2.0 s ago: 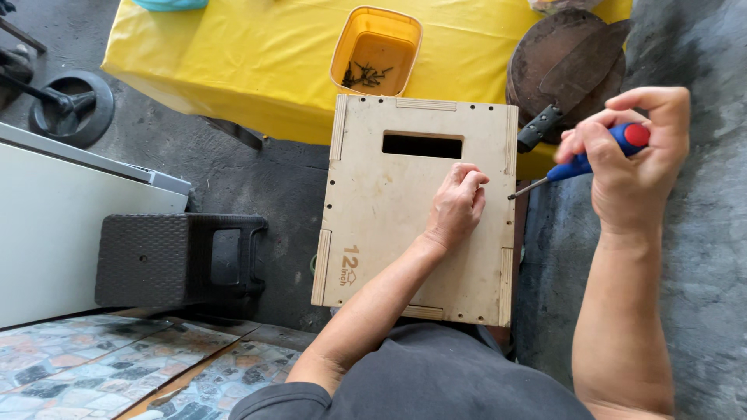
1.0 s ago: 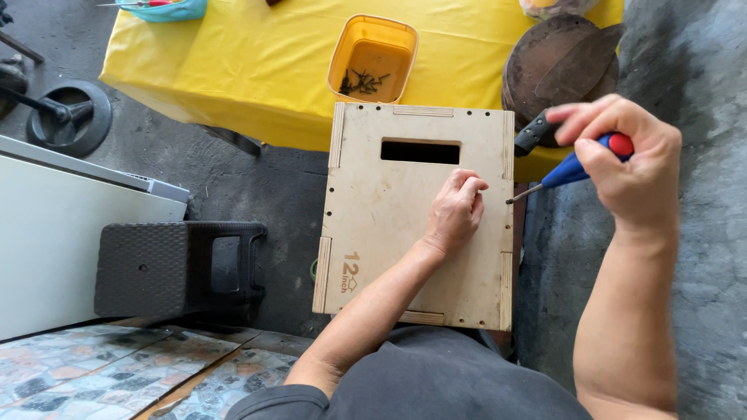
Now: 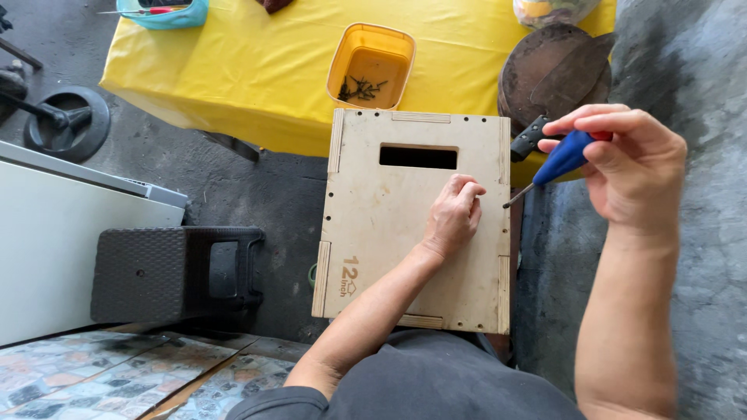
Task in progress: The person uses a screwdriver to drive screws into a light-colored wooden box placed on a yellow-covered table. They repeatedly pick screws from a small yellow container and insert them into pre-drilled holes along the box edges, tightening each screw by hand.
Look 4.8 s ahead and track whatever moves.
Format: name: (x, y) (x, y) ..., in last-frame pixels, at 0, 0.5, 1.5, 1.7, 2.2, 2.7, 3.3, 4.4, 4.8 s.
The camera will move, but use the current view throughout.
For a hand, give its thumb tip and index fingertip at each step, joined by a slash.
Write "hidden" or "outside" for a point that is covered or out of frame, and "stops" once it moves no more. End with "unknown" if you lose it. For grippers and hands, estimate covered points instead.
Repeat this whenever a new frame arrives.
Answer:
blue screwdriver with red cap: (557, 166) (546, 178) (559, 179) (560, 172) (556, 180) (555, 171) (558, 173) (559, 176) (551, 177)
right hand: (587, 146)/(582, 129) (532, 155)/(534, 137) (560, 168)/(539, 151) (567, 161)/(547, 139) (567, 149)/(558, 138) (585, 113)/(570, 124) (574, 155)/(556, 146) (586, 117)/(580, 129) (592, 139)/(552, 148)

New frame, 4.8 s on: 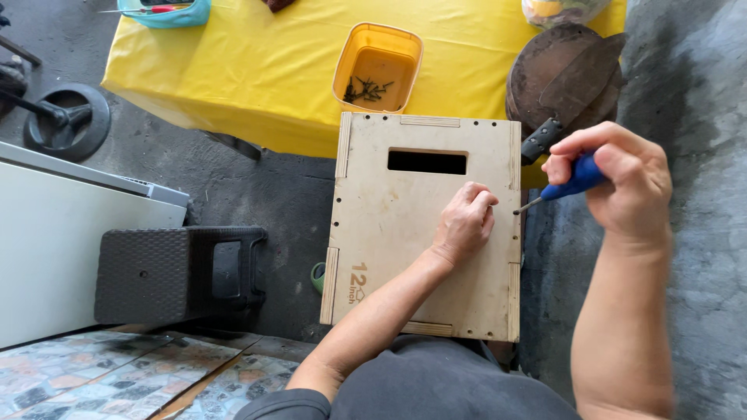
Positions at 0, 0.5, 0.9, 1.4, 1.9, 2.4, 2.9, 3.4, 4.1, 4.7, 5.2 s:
blue screwdriver with red cap: (565, 186) (563, 187) (584, 189) (559, 194) (562, 193) (568, 172) (560, 197) (576, 196) (570, 189) (584, 188) (572, 190)
right hand: (610, 148)/(566, 156) (601, 151)/(574, 144) (658, 139)/(634, 138) (585, 153)/(564, 148) (566, 160)/(558, 153) (602, 95)/(593, 120) (570, 183)/(551, 175) (640, 153)/(618, 161) (626, 160)/(588, 155) (681, 137)/(642, 138) (591, 165)/(569, 149)

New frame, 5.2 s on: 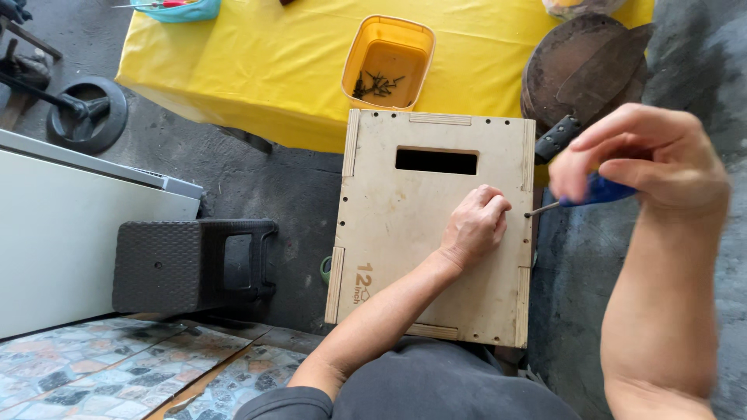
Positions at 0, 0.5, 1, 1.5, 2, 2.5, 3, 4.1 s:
right hand: (607, 168)/(584, 151) (692, 140)/(666, 134) (646, 135)/(609, 129) (649, 117)/(633, 130) (640, 184)/(618, 173) (675, 159)/(640, 159) (592, 194)/(570, 176) (606, 161)/(581, 153)

